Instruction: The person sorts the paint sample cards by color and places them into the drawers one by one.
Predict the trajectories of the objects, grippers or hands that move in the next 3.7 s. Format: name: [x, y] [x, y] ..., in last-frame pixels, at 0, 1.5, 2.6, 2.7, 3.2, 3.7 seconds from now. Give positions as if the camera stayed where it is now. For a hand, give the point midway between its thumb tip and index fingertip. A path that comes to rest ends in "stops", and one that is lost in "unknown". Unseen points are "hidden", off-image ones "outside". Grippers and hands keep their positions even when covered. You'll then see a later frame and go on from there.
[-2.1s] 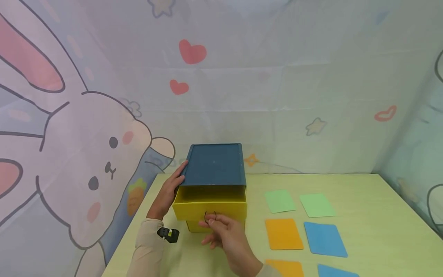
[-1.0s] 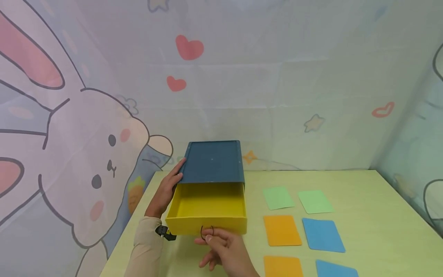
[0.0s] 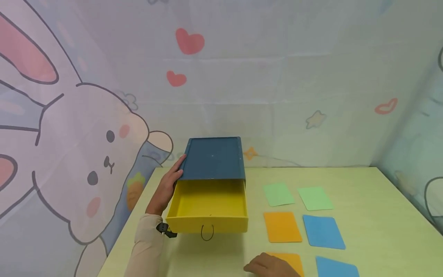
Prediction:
orange paint sample card: [291, 262] [279, 263] [287, 223] [286, 220] [282, 211] [270, 200]
right hand: [241, 269] [274, 263] [280, 223] [280, 220] [273, 211] [262, 202]

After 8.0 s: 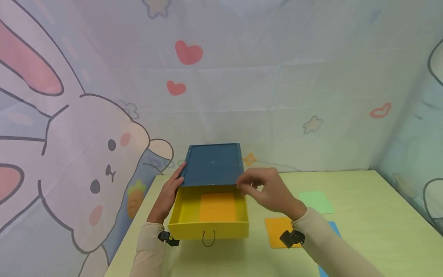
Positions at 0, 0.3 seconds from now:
right hand: [236, 186] [255, 202]

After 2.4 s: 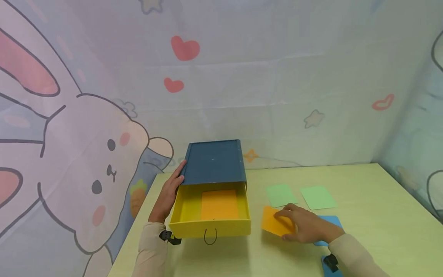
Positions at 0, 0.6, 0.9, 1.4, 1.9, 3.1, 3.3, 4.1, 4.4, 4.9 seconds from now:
orange paint sample card: [278, 222] [280, 210] [279, 201] [274, 180] [251, 180] [210, 203] [210, 204] [214, 203] [214, 203] [210, 206]
right hand: [273, 223] [276, 210] [277, 203] [273, 184] [247, 183] [213, 202] stops

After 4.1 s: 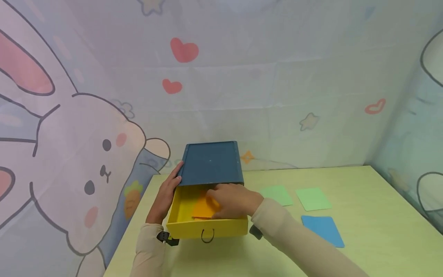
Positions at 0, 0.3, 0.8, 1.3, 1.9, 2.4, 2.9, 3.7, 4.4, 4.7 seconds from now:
yellow drawer with loop handle: [207, 227] [207, 227] [207, 227] [207, 227] [207, 227] [207, 227] [205, 228] [205, 222] [207, 205] [207, 202]
right hand: [210, 205] [210, 204] [207, 204] [203, 198] [202, 252] [197, 238] [195, 235] [196, 228] [198, 210] [199, 205]

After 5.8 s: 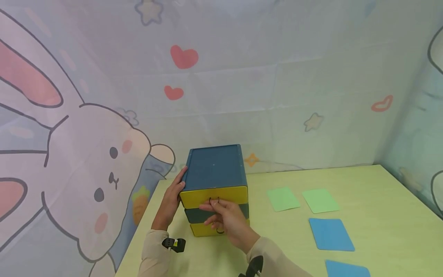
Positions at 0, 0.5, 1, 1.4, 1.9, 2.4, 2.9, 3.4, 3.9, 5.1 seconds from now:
dark blue drawer with loop handle: [203, 215] [203, 215] [203, 215] [203, 215] [216, 213] [216, 220] [216, 226] [216, 235] [217, 236] [219, 252]
right hand: [206, 197] [206, 198] [213, 221] [212, 219] [211, 219] [212, 226] [212, 233] [213, 242] [213, 242] [213, 259]

